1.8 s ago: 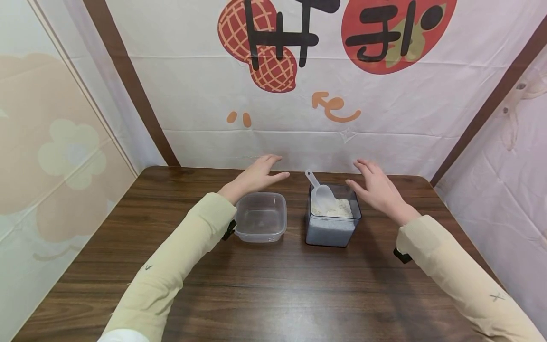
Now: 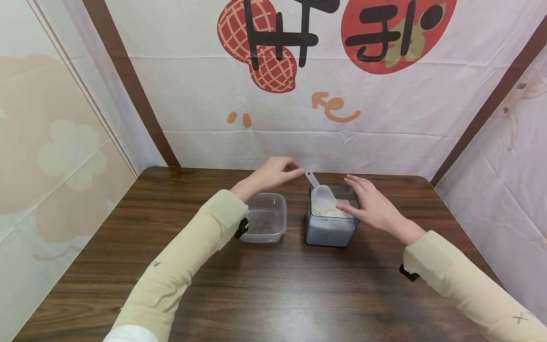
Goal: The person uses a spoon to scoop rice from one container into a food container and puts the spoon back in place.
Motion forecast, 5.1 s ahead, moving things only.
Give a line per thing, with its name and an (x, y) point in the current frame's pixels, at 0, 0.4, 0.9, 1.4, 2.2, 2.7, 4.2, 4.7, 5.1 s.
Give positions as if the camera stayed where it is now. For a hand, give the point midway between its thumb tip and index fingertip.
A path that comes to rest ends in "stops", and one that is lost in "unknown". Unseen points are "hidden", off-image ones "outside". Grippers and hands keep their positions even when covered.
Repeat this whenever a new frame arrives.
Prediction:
left hand: (291, 171) (296, 172) (300, 172) (305, 172) (309, 175) (307, 181) (306, 190) (308, 185) (308, 180)

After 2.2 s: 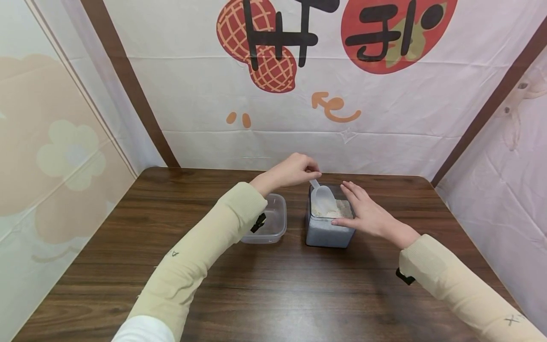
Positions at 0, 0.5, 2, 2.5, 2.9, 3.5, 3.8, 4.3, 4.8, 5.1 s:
left hand: (309, 176) (307, 182) (306, 190) (308, 186) (308, 180) (311, 177) (314, 176) stops

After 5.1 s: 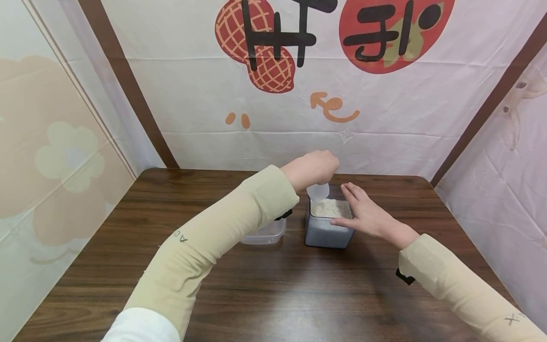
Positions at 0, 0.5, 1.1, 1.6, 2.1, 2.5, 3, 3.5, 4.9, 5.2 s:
translucent plastic rice scoop: (318, 190) (319, 193) (321, 196) (321, 197) (322, 197) (322, 198) (322, 198) (323, 199) (326, 200) (327, 202)
left hand: (317, 176) (315, 180) (314, 186) (313, 187) (309, 189) (306, 190) (304, 191) (307, 191) (312, 196) (315, 199)

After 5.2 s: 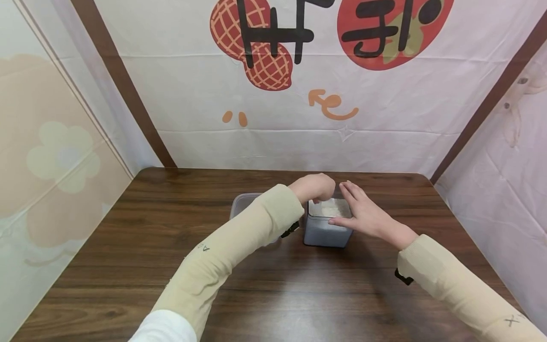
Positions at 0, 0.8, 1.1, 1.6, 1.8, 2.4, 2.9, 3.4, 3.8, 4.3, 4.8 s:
left hand: (313, 198) (319, 198) (319, 198) (325, 198) (325, 198) (316, 204) (313, 205) (310, 201) stops

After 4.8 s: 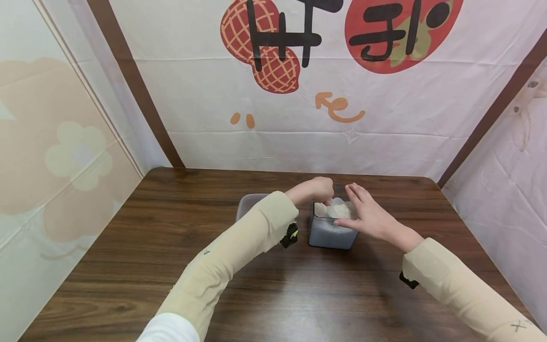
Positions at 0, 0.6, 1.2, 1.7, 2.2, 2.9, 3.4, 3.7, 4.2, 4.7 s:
left hand: (315, 199) (317, 198) (313, 198) (308, 198) (309, 199) (307, 200) stops

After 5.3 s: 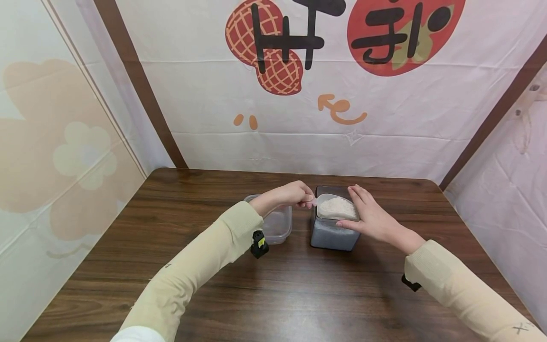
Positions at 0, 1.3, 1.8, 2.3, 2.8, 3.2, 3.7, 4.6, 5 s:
translucent plastic rice scoop: (331, 204) (331, 202) (330, 202) (328, 200) (328, 199) (327, 199) (324, 195) (311, 191) (304, 190)
left hand: (302, 201) (302, 199) (301, 198) (299, 197) (297, 197) (296, 197) (293, 194) (280, 191) (273, 191)

